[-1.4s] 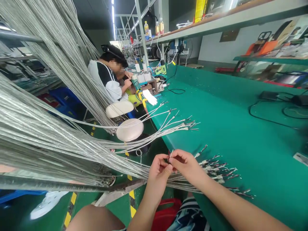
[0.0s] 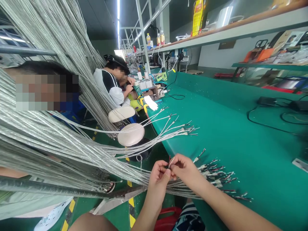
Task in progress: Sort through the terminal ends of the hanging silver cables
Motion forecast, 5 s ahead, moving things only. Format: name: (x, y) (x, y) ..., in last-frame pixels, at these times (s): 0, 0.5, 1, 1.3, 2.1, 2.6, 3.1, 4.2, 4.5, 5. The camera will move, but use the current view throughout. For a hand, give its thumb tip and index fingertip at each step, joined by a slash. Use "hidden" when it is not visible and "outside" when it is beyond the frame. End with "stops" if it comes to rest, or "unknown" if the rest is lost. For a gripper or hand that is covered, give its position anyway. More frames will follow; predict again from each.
silver cable with stripped wire ends: (169, 167) (168, 167) (169, 168) (168, 168) (167, 166) (169, 170) (170, 169) (167, 176) (170, 171) (175, 180)
left hand: (171, 168)/(169, 165) (171, 169)/(168, 167) (170, 170)/(167, 164) (170, 170)/(167, 165) (170, 169)/(168, 170) (170, 171)/(169, 174) (171, 174)/(175, 169) (168, 178)/(176, 181) (172, 180)/(178, 186) (174, 187)/(179, 194)
right hand: (171, 167)/(172, 167) (167, 167)/(171, 170) (172, 162)/(174, 165) (171, 164)/(174, 165) (171, 162)/(172, 159) (169, 166)/(172, 173) (169, 165)/(173, 172) (165, 175)/(177, 188) (169, 168)/(182, 182) (175, 163)/(189, 184)

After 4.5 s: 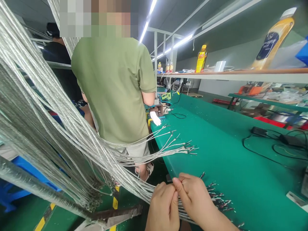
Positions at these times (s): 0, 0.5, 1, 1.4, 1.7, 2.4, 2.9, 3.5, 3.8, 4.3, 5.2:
silver cable with stripped wire ends: (173, 184) (178, 192) (166, 204) (164, 200) (165, 199) (169, 205) (175, 197) (165, 201) (167, 201) (167, 198) (168, 200)
left hand: (174, 193)/(179, 201) (177, 198)/(181, 207) (166, 209)/(172, 217) (163, 207)/(170, 214) (164, 206)/(170, 212) (166, 213)/(173, 223) (173, 202)/(177, 216) (163, 205)/(166, 223) (166, 210)/(174, 207) (165, 210)/(169, 197) (164, 206)/(170, 200)
right hand: (173, 180)/(183, 196) (180, 174)/(191, 196) unknown

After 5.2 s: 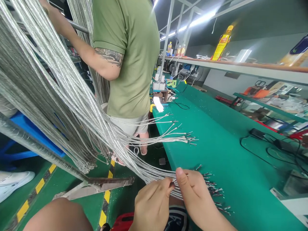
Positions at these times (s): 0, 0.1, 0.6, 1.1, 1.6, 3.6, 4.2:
silver cable with stripped wire ends: (172, 184) (164, 181) (175, 134) (172, 129) (170, 132) hidden hidden
silver cable with stripped wire ends: hidden hidden hidden hidden hidden (176, 161) (161, 172)
left hand: (165, 188)/(173, 183) (163, 185)/(168, 181) (172, 136)/(180, 134) (173, 131)/(170, 129) (171, 135)/(169, 134) outside (147, 199)/(154, 190)
right hand: (181, 168)/(188, 191) (202, 156)/(208, 178) (156, 191)/(160, 175) (163, 187)/(166, 185) (165, 181)/(163, 183) (172, 166)/(179, 158) (162, 178)/(163, 184)

